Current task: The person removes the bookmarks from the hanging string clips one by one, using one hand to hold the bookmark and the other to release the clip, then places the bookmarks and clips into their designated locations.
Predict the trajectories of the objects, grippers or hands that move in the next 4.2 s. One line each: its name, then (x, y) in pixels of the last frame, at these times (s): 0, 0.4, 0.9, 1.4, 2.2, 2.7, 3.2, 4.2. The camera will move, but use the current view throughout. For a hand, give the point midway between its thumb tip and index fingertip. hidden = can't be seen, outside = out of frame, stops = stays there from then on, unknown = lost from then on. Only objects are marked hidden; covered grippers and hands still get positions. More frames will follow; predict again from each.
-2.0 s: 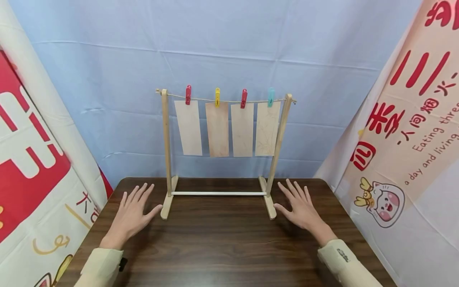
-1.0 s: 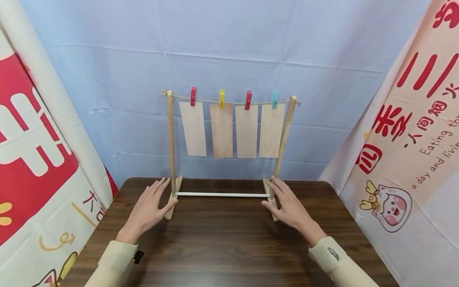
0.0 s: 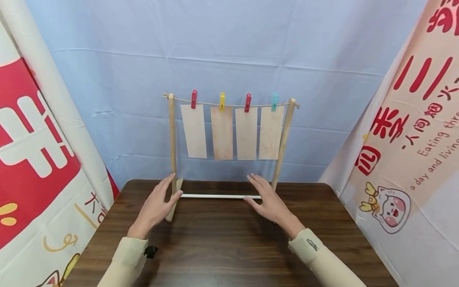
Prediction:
left hand: (184, 183) (187, 179) (188, 174) (190, 169) (193, 162) (195, 158) (197, 154) (194, 154)
right hand: (251, 187) (246, 184) (240, 181) (234, 176) (227, 167) (221, 163) (219, 154) (210, 136)

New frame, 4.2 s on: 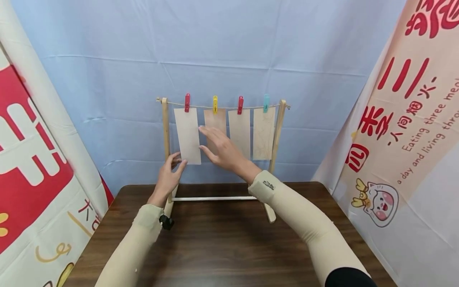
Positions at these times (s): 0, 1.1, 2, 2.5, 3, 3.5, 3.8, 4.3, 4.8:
left hand: (189, 156) (190, 163) (190, 165) stops
right hand: (205, 139) (197, 120) (193, 105) (191, 102) (192, 99) (193, 99) (193, 100) stops

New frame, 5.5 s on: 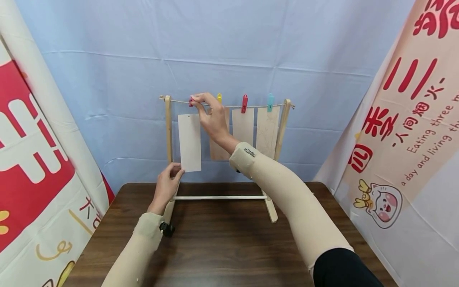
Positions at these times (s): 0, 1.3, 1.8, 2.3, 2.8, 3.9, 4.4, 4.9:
pale cream rectangular bookmark: (189, 143) (185, 152) (184, 157) (182, 162) (181, 167) (178, 175) (173, 180) (165, 184)
red plastic clothespin: (191, 102) (208, 121) (221, 133) (232, 145) (243, 156) (256, 175) (265, 182) (274, 189)
left hand: (189, 168) (186, 178) (185, 184) (183, 189) (183, 193) (179, 202) (173, 206) (166, 210)
right hand: (197, 102) (215, 122) (227, 133) (237, 144) (248, 156) (261, 175) (270, 182) (279, 187)

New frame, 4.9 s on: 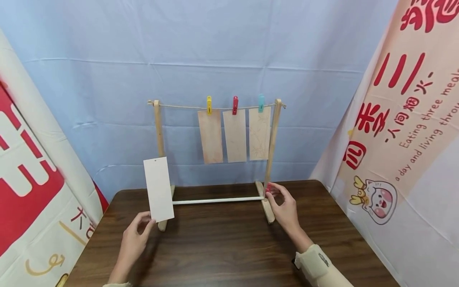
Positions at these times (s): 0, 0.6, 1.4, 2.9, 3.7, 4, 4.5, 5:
pale cream rectangular bookmark: (158, 190) (150, 194) (140, 198) (143, 208) (145, 212) stops
red plastic clothespin: (268, 191) (278, 195) (282, 199) (281, 206) stops
left hand: (160, 216) (151, 221) (140, 226) stops
right hand: (273, 188) (283, 194) (286, 198) (286, 205) (285, 207) stops

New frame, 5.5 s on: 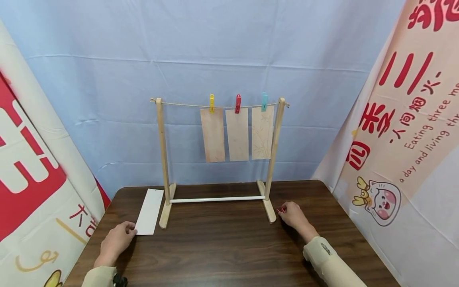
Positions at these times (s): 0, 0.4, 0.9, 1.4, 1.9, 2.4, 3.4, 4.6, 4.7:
left hand: (140, 228) (140, 229) (140, 230) (141, 230) (144, 224) (149, 217) (159, 209) (176, 200) (177, 199)
right hand: (285, 212) (285, 212) (286, 212) (287, 204) (282, 198) (277, 194) (268, 189) (261, 183) (261, 183)

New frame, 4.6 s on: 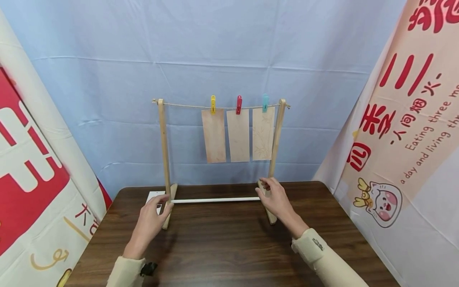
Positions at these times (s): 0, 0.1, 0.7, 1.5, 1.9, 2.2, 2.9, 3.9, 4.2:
left hand: (177, 200) (178, 199) (187, 193) (196, 186) (200, 181) (203, 178) (206, 172) (210, 164) (210, 162)
right hand: (262, 184) (262, 184) (258, 180) (252, 173) (248, 166) (244, 162) (239, 152) (233, 137) (232, 133)

